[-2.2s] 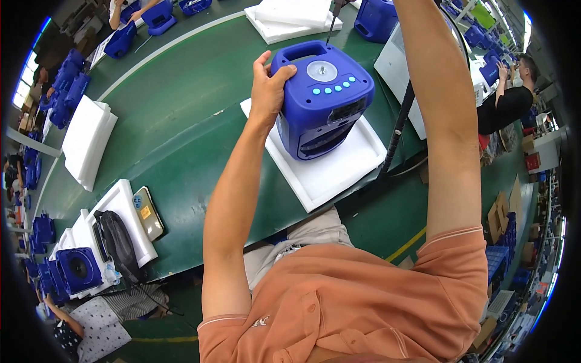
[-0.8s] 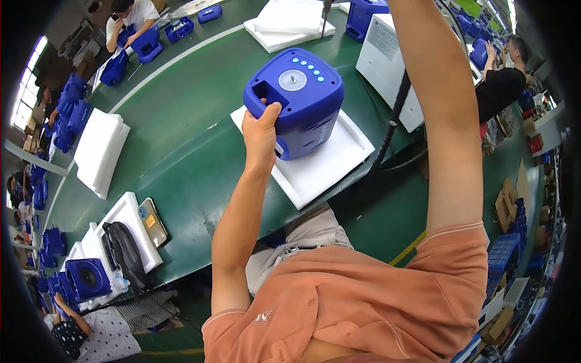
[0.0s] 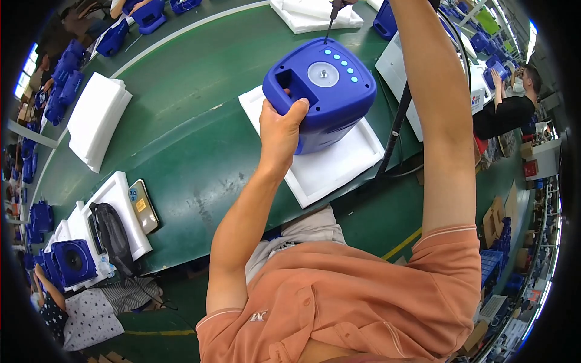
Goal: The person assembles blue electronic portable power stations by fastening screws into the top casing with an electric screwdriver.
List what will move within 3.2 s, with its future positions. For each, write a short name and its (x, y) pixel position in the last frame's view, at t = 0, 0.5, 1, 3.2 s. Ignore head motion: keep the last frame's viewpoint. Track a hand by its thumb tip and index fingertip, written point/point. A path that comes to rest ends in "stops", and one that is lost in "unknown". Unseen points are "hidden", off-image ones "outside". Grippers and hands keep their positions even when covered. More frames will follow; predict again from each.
blue portable power station: (320, 94) (320, 95) (317, 87) (301, 125)
electric screwdriver: (336, 9) (357, 4) (411, 28) hidden
left hand: (305, 95)/(289, 89) (300, 92)/(295, 94) (327, 90)/(314, 85) (288, 165)/(292, 163)

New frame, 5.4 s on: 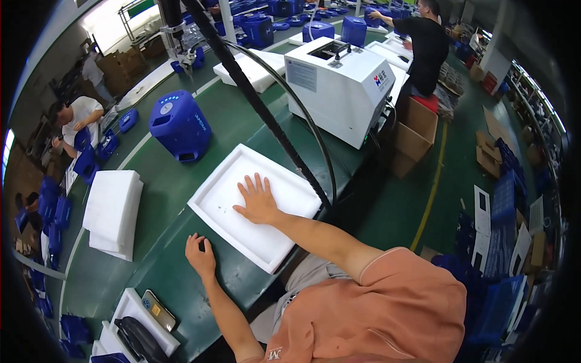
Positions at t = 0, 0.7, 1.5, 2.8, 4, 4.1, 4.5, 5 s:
blue portable power station: hidden hidden (73, 304) (73, 304) (73, 304) (73, 304) (69, 286) (75, 265)
left hand: (206, 242)/(202, 239) (203, 242)/(202, 240) (202, 245)/(202, 242) (203, 243)/(203, 240) (98, 266)/(99, 265) (82, 295)/(88, 298) (66, 286)/(79, 298) (74, 277)/(91, 271)

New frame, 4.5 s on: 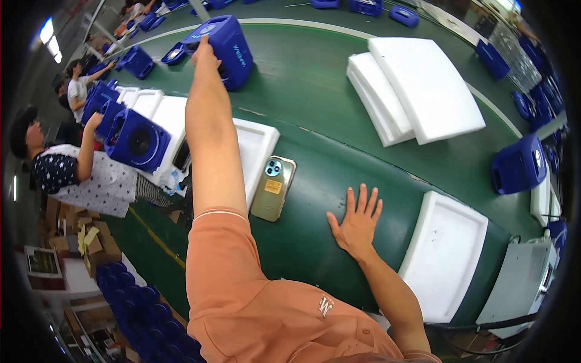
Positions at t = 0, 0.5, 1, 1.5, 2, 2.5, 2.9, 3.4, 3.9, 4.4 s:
blue portable power station: (222, 53) (485, 318) (469, 214) (474, 227) (469, 249) (467, 247) (471, 247) (472, 243) stops
electric screwdriver: hidden hidden hidden hidden hidden hidden (545, 157) (519, 151) (517, 161) (507, 160)
left hand: (207, 33)/(204, 52) (245, 50)/(273, 70) (482, 262)/(474, 237) (482, 210)/(473, 178) (481, 213)/(471, 173) (482, 221)/(464, 173) (475, 255)/(462, 200) (476, 255)/(462, 201) (475, 257)/(461, 204) (478, 260)/(465, 202)
right hand: (331, 213)/(353, 189) (367, 183)/(388, 161) (512, 214)/(511, 189) (510, 212)/(498, 200) (522, 219)/(526, 204) unknown

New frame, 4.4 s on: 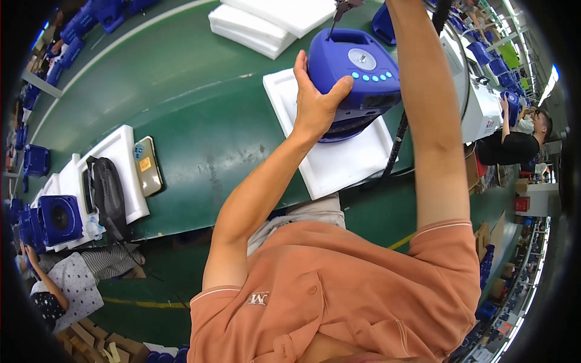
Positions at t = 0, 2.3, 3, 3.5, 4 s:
electric screwdriver: (342, 8) (398, 11) (389, 22) (380, 8) hidden
left hand: (351, 79)/(302, 54) (327, 71)/(321, 65) (332, 74)/(318, 63) (321, 72)/(319, 72) (350, 84)/(340, 82)

